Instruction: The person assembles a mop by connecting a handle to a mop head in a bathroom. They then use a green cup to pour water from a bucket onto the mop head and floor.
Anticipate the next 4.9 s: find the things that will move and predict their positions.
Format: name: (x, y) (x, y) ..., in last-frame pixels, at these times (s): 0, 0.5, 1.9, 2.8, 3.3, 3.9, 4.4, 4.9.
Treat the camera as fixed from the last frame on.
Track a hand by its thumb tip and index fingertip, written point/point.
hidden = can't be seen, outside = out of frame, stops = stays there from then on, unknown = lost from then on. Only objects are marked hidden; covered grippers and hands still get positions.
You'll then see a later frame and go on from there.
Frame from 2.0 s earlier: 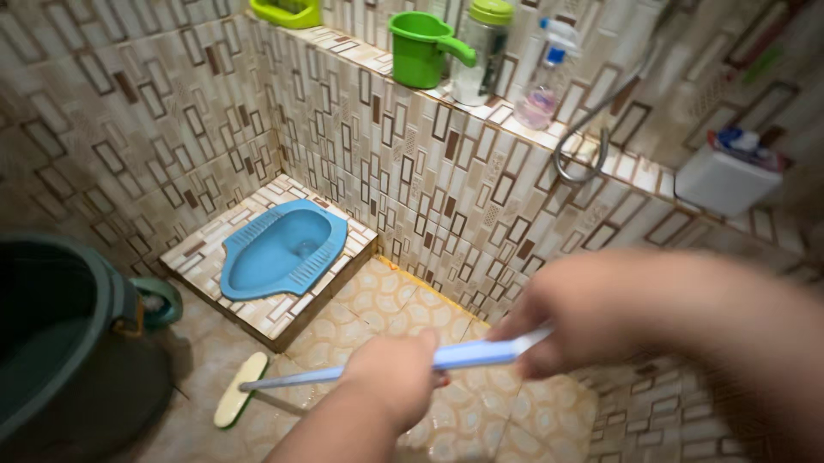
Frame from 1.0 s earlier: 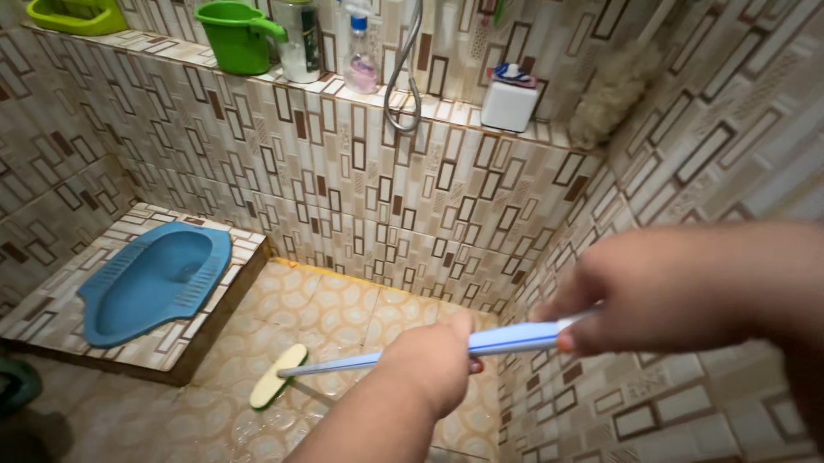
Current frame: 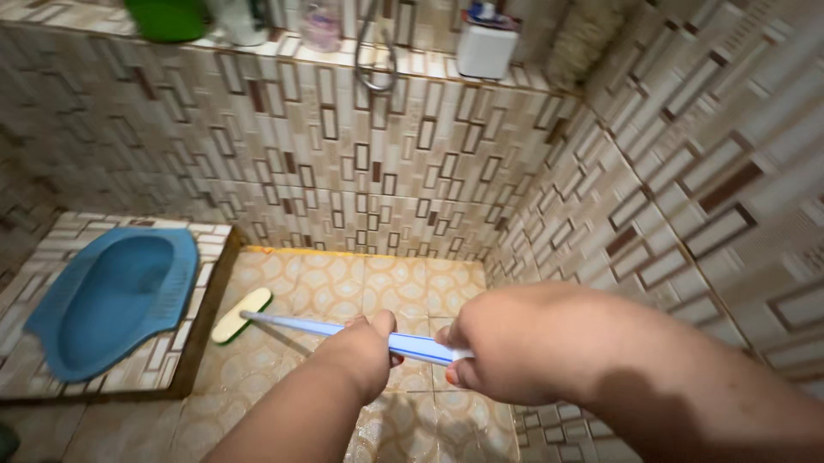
long-handled blue floor brush: (328, 329) (316, 333) (287, 302) (350, 403) (331, 442) (331, 430) outside (452, 439)
left hand: (388, 353)/(394, 350) (379, 363)/(383, 356) (355, 323)/(345, 311) (478, 358)/(442, 352) (428, 411)/(399, 399) (420, 409)/(393, 398) (455, 429)/(456, 425) (548, 427)/(544, 430)
right hand: (461, 379)/(457, 353) (431, 377)/(436, 357) (347, 329)/(361, 311) (586, 358)/(593, 339) outside/(499, 433) outside/(513, 428) (605, 429)/(608, 400) outside

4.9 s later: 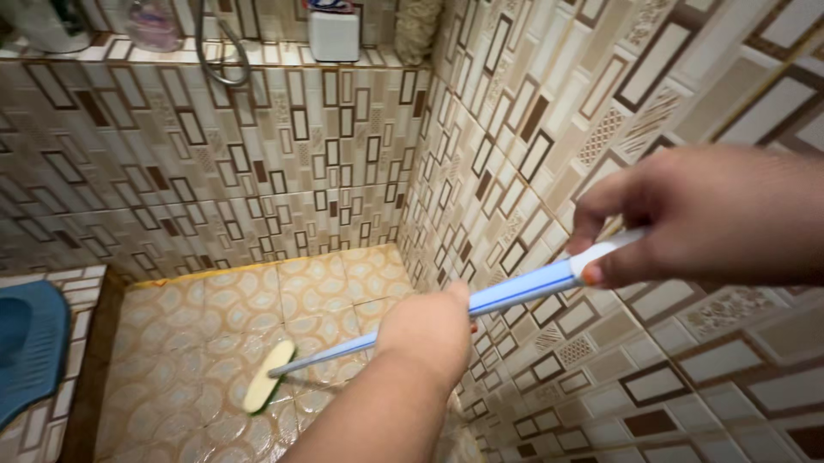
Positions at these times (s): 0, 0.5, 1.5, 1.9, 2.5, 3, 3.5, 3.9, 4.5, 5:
long-handled blue floor brush: (368, 342) (335, 327) (421, 270) (452, 256) (497, 238) (494, 221) (454, 238) (386, 277) (306, 303) (249, 232)
left hand: (453, 313)/(453, 319) (404, 337)/(405, 338) (494, 292)/(468, 285) (494, 291)/(476, 281) (565, 280)/(543, 270) (555, 267)/(532, 255) (498, 276)/(487, 287) (467, 309)/(451, 311) (408, 314)/(394, 315) (336, 247)/(322, 225)
right hand: (580, 285)/(591, 275) (469, 356)/(479, 338) (573, 280)/(572, 273) (566, 283)/(565, 281) (659, 247)/(664, 251) (628, 243)/(625, 251) (571, 274)/(571, 267) (562, 293)/(559, 285) (482, 290)/(473, 272) (333, 202)/(345, 203)

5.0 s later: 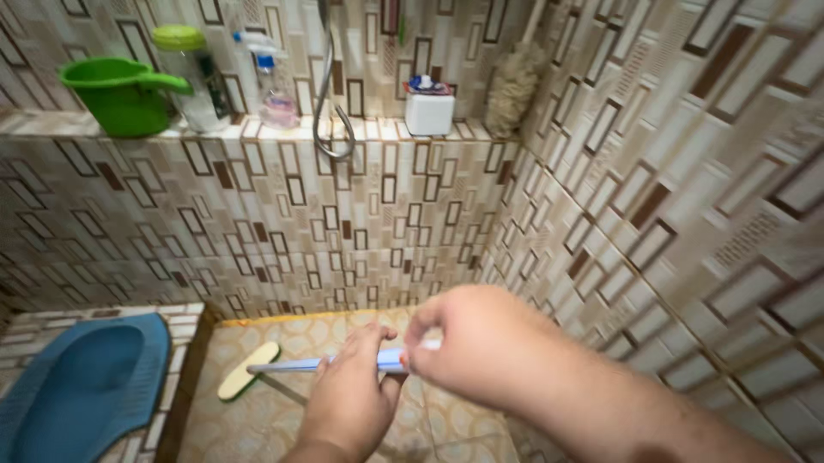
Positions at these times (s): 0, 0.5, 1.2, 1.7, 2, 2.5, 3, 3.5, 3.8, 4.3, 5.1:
long-handled blue floor brush: (313, 365) (163, 319) (22, 268) (34, 208) (19, 179) (14, 168) (40, 242) (184, 216) (274, 203) (259, 227) outside
green plastic dipper cup: (121, 98) (121, 98) (121, 98) (121, 98) (87, 119) (79, 112) (141, 170) (395, 260) (471, 243) (473, 228) (295, 220)
left hand: (400, 370)/(386, 342) (182, 291)/(129, 300) outside outside outside outside (17, 205)/outside (190, 181)/(185, 171) (276, 166)/(273, 159) (251, 183)/(244, 184) outside
right hand: (401, 359)/(413, 350) (342, 262)/(335, 282) (216, 198)/(223, 209) (212, 126)/(217, 130) (190, 130)/(190, 139) (141, 140)/(145, 144) (202, 187)/(208, 193) (428, 260)/(429, 262) (488, 249)/(492, 251) (480, 249)/(484, 247) (312, 257)/(326, 257)

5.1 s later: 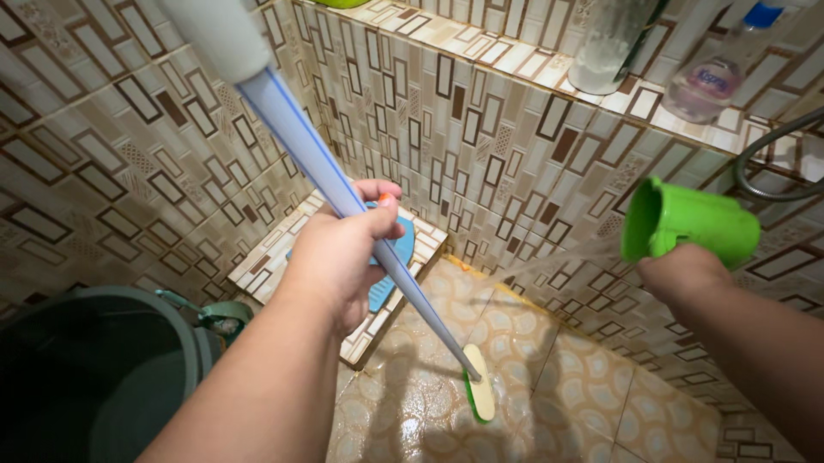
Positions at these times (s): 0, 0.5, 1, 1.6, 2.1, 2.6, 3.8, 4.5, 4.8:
long-handled blue floor brush: (384, 255) (306, 335) outside outside outside outside outside outside outside
green plastic dipper cup: (686, 226) (613, 281) (348, 343) (80, 416) (110, 409) (133, 395) (103, 390) (273, 320) (293, 339)
left hand: (395, 204)/(394, 196) (292, 269)/(293, 253) outside outside outside outside outside outside outside
right hand: (642, 266)/(663, 278) (610, 292)/(621, 298) (398, 357)/(404, 363) (177, 438)/(172, 398) (195, 420)/(183, 391) (206, 401)/(202, 385) (206, 375)/(213, 380) (318, 288)/(320, 291) (353, 312)/(354, 316)

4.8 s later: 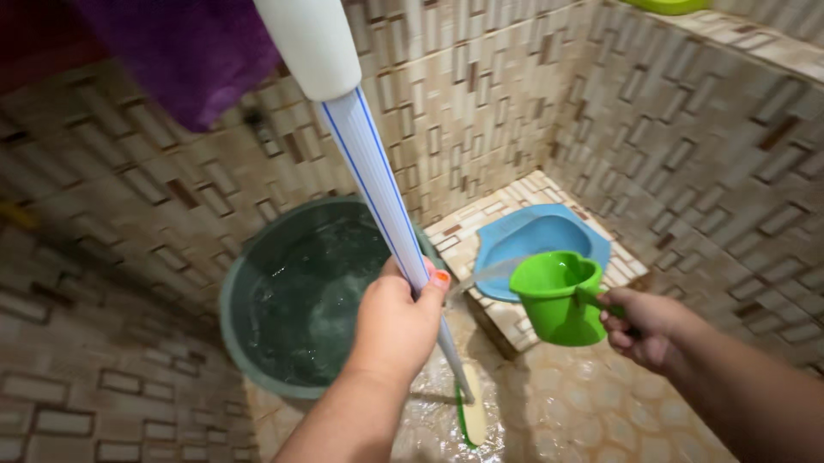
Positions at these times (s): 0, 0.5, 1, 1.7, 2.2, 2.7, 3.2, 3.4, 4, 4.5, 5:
long-handled blue floor brush: (427, 296) (648, 284) outside outside outside outside outside (642, 426) (333, 347) (251, 357) (239, 369)
green plastic dipper cup: (559, 297) (774, 393) outside outside outside outside outside outside (406, 288) (369, 300) (335, 328)
left hand: (442, 276)/(429, 271) (682, 263)/(649, 258) outside outside outside outside outside (661, 378)/(642, 372) (329, 299)/(324, 296) (240, 306)/(234, 305) (218, 321)/(217, 307)
right hand: (605, 297)/(605, 302) (823, 401)/outside outside outside outside outside outside outside (448, 357)/(448, 324) (401, 338)/(403, 328) (372, 341)/(379, 349)

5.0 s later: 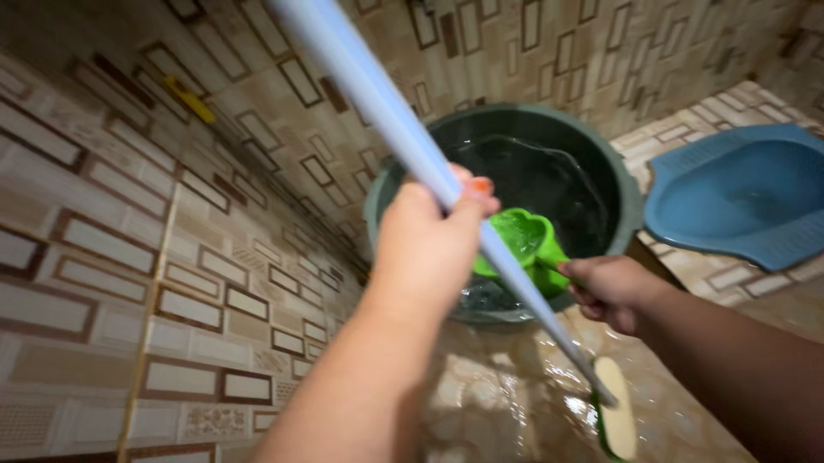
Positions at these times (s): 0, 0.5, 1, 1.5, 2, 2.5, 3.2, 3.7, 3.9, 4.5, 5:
long-handled blue floor brush: (496, 251) (377, 326) (355, 356) (527, 451) outside outside hidden hidden hidden hidden hidden
green plastic dipper cup: (520, 251) (421, 231) (394, 245) (667, 334) outside outside hidden hidden hidden hidden hidden
left hand: (479, 192)/(472, 178) (364, 304)/(353, 298) (333, 338)/(326, 324) (504, 405)/(473, 366) outside outside unknown
right hand: (565, 271)/(574, 281) (469, 243)/(476, 254) (446, 242)/(456, 253) (719, 350)/(734, 372) outside outside unknown

